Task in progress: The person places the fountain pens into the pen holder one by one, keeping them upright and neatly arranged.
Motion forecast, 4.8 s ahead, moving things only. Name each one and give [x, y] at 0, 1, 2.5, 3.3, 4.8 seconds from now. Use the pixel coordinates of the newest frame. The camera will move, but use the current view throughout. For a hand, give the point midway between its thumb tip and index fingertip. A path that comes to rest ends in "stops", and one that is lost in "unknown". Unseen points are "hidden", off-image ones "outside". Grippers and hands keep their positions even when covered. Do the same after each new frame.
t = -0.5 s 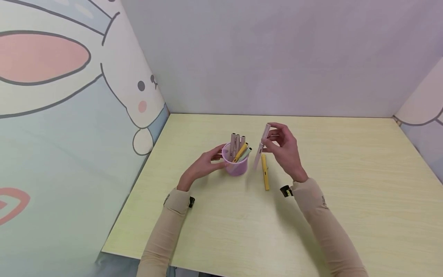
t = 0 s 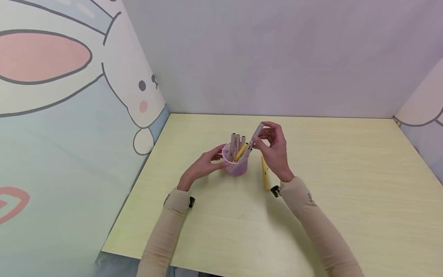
pale pink fountain pen: [252, 142] [244, 158] [244, 158] [244, 158] hidden
yellow fountain pen: [266, 173] [266, 173] [266, 176] [268, 175] [253, 144]
right hand: [259, 131] [270, 136] [265, 165] [268, 163] [261, 131]

